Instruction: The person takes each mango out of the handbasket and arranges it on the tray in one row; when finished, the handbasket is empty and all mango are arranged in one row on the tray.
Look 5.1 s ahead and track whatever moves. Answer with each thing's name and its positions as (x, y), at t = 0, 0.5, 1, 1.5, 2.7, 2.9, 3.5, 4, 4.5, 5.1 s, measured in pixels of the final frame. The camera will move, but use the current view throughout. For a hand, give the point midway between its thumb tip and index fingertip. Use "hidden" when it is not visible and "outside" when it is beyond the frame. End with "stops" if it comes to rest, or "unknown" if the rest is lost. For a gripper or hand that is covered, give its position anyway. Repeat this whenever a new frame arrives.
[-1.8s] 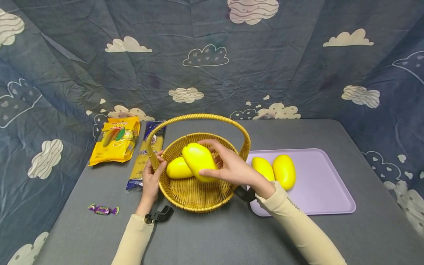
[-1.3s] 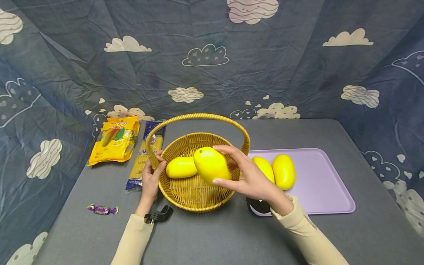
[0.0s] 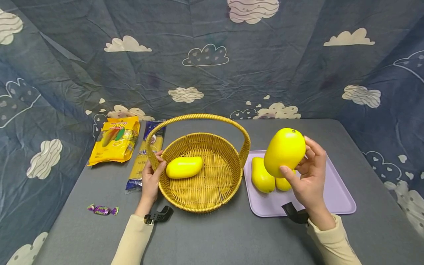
yellow mango: (285, 152) (302, 149) (307, 154) (312, 161) (307, 172) stops
right hand: (297, 152) (314, 148) (319, 150) (322, 154) (314, 164) (314, 164) (316, 165) (319, 167) (320, 167) (311, 164)

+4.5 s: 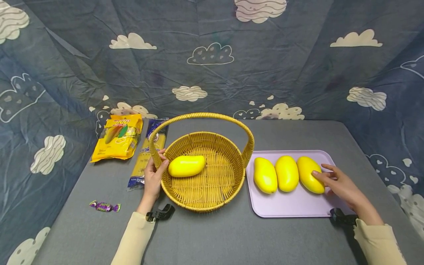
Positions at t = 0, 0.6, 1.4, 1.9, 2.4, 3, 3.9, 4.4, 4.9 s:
right hand: (323, 169) (315, 165) (270, 179) (239, 178) (212, 172) (197, 164) (188, 162) (189, 163) (193, 164)

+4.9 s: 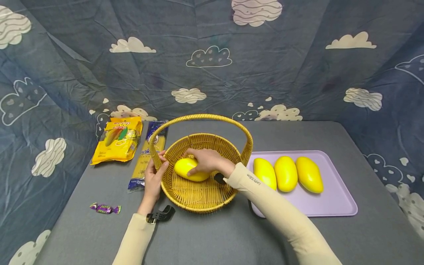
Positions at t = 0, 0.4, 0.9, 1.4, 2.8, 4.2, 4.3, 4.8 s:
yellow mango: (191, 169) (195, 171) (198, 173) (199, 175) (194, 158) (247, 156) (255, 154) (285, 148)
right hand: (192, 165) (195, 167) (197, 170) (198, 171) (199, 154) (259, 152) (266, 150) (297, 146)

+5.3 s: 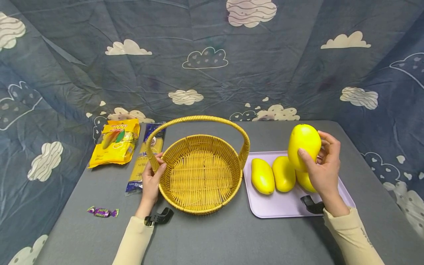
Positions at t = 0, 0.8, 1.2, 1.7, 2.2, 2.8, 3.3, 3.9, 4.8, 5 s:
yellow mango: (304, 148) (328, 151) (332, 158) (331, 164) (330, 169) (328, 172) stops
right hand: (314, 142) (337, 144) (341, 151) (341, 156) (341, 162) (339, 164) (339, 165) (340, 166) (344, 168) (346, 168)

